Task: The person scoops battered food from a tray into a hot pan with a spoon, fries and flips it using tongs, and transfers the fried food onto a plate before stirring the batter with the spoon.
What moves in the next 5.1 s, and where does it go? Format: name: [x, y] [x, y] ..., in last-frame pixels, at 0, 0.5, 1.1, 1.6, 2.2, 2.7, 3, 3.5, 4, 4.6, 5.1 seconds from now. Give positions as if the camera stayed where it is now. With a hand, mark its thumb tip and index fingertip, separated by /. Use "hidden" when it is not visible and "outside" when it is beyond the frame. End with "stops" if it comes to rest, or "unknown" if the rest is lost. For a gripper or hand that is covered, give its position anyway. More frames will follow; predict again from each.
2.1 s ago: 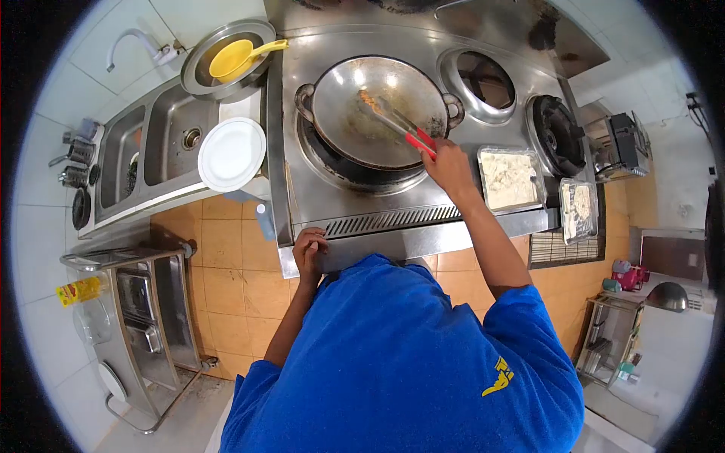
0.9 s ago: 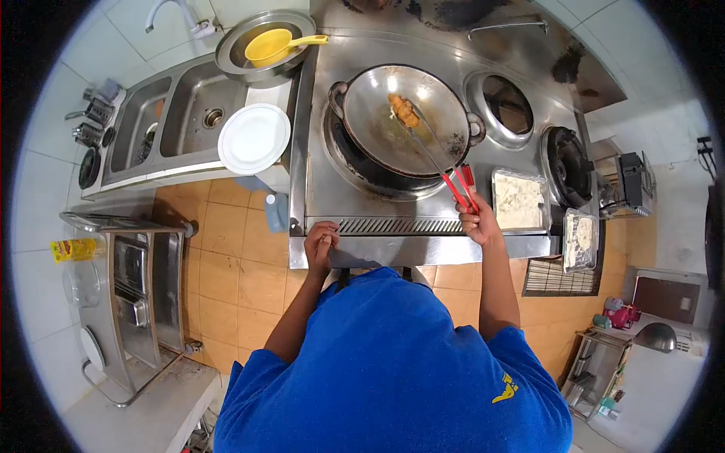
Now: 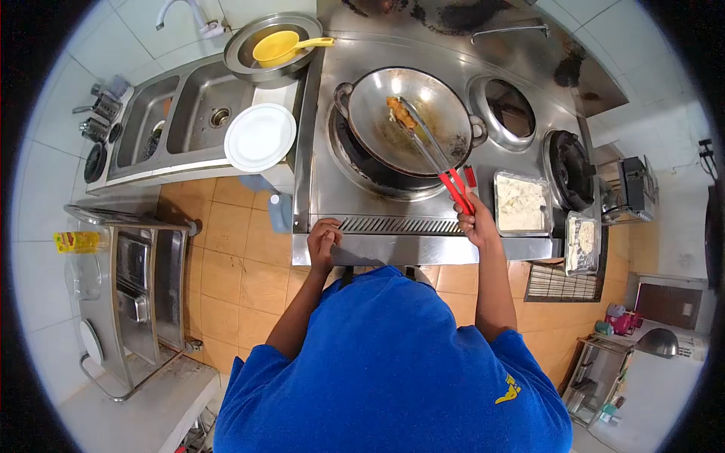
metal tongs with red handles: [437, 156] [411, 141] [283, 138] [298, 130] [293, 128] [310, 165] [342, 201] [383, 215] [381, 220] [374, 206] [360, 194]
golden fried fritter: [401, 112] [364, 100] [252, 122] [259, 104] [252, 101] [256, 136] [284, 174] [327, 190] [330, 188] [306, 203] [287, 197]
round white plate: [261, 138] [261, 138] [261, 138] [261, 138] [254, 143] [259, 175] [296, 202] [327, 217] [326, 215] [311, 206] [293, 200]
left hand: [331, 232]/[339, 235] [332, 232]/[339, 236] [330, 236]/[335, 239] [241, 183]/[248, 184] [251, 160]/[240, 160] [256, 204]/[239, 199] [290, 233]/[268, 225] [319, 248]/[297, 239] [308, 245]/[295, 238] [276, 239]/[279, 228] [257, 231]/[259, 222]
right hand: [469, 187]/[454, 196] [455, 173]/[444, 187] [307, 149]/[315, 168] [330, 148]/[330, 169] [329, 149]/[327, 168] [363, 190]/[364, 215] [398, 226]/[399, 250] [439, 244]/[437, 263] [430, 252]/[428, 242] [417, 245]/[425, 223] [404, 229]/[410, 205]

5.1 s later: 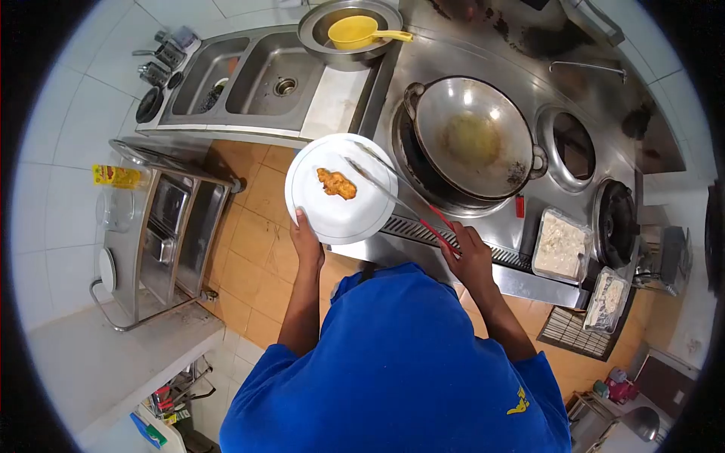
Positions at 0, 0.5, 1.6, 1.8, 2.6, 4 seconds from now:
metal tongs with red handles: [408, 199] [404, 187] [408, 189] [415, 194] [514, 268] [529, 228]
golden fried fritter: [335, 183] [307, 144] [317, 113] stops
round white plate: [341, 188] [311, 149] [321, 116] stops
left hand: [298, 209]/[302, 200] [279, 171]/[283, 166] [291, 136]/[296, 137] [288, 139]/[295, 145] [282, 144]/[293, 154] [294, 224]/[298, 231]
right hand: [442, 245]/[454, 223] [436, 240]/[452, 220] [436, 243]/[452, 223] [440, 249]/[457, 229] [501, 307]/[511, 306] [517, 254]/[524, 259]

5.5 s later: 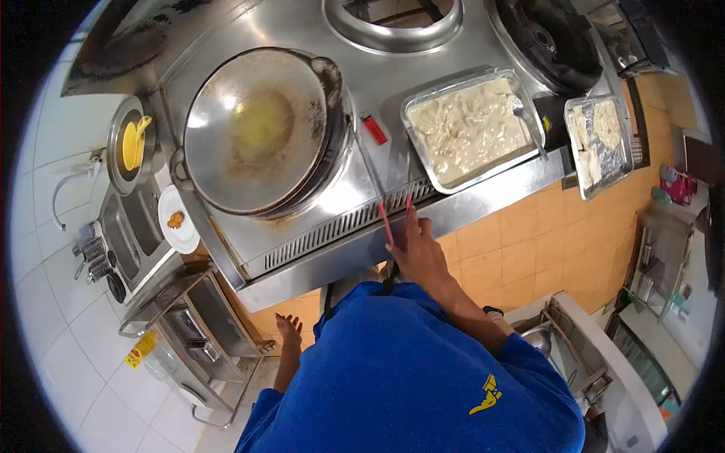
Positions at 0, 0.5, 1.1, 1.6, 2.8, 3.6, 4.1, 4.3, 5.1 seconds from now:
metal tray of batter: [472, 129] [472, 129] [478, 126] [478, 126] [429, 187] [392, 216] [386, 222] [385, 225] [386, 233]
metal spoon: [530, 133] [530, 133] [530, 133] [530, 124] [519, 148] [484, 147] [476, 167] [481, 146] [461, 180]
left hand: [274, 312]/[281, 314] [321, 316]/[316, 316] [446, 182]/[422, 172] [440, 161]/[427, 162] [344, 249]/[360, 222] [306, 280]/[322, 251] [307, 292]/[318, 262] [308, 296]/[320, 266] [303, 295]/[320, 268]
right hand: [392, 246]/[416, 208] [533, 156]/[535, 144] [534, 131]/[539, 122] [543, 113]/[538, 115] [553, 190]/[556, 157] [535, 191]/[520, 170] [537, 188]/[520, 176] [545, 179]/[528, 166] [497, 185]/[481, 180]

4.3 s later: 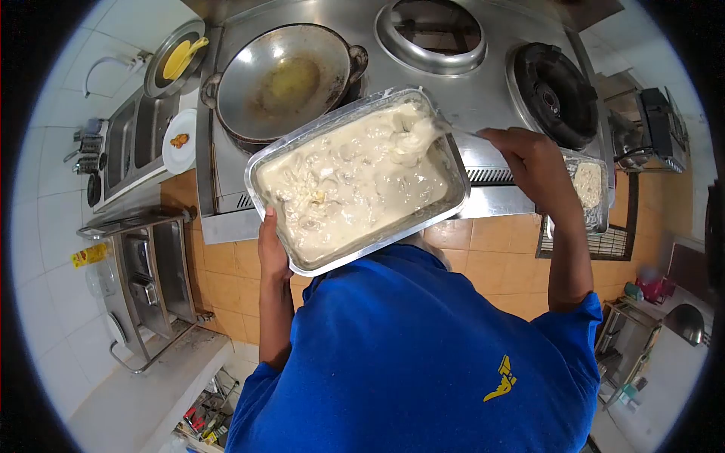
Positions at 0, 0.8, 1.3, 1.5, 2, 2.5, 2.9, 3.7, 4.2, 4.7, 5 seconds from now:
metal spoon: [453, 129] [432, 158] [431, 151] [430, 159] [438, 156] [436, 133] [436, 136] [442, 110] [435, 129] [422, 156] [431, 151]
right hand: [497, 147]/[483, 136] [458, 155]/[447, 152] [470, 156]/[458, 148] [459, 158]/[447, 155] [467, 150]/[456, 152] [471, 136]/[455, 136] [468, 142]/[455, 141] [486, 125]/[470, 120] [468, 143]/[456, 133] [451, 152]/[439, 150] [463, 146]/[451, 148]

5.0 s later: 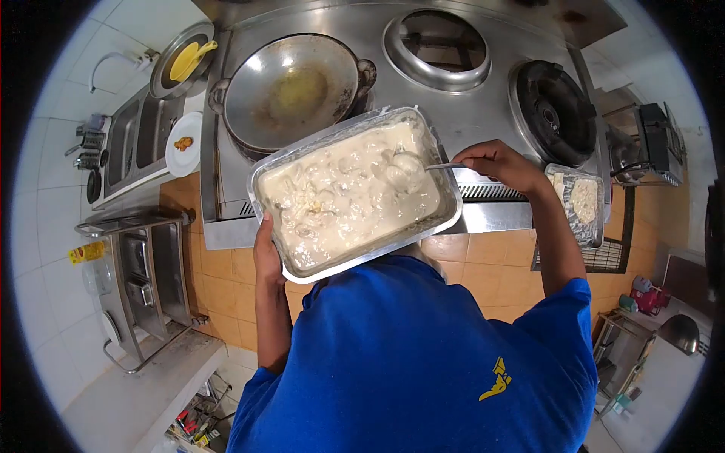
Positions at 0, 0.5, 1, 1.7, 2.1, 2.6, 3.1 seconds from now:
metal spoon: [433, 166] [430, 147] [427, 131] [424, 158] [421, 165] [422, 145] [424, 161]
right hand: [464, 163]/[453, 164] [469, 150]/[451, 148] [468, 136]/[451, 135] [455, 164]/[453, 153] [446, 170]/[449, 159] [450, 153]/[449, 145] [448, 164]/[454, 156]

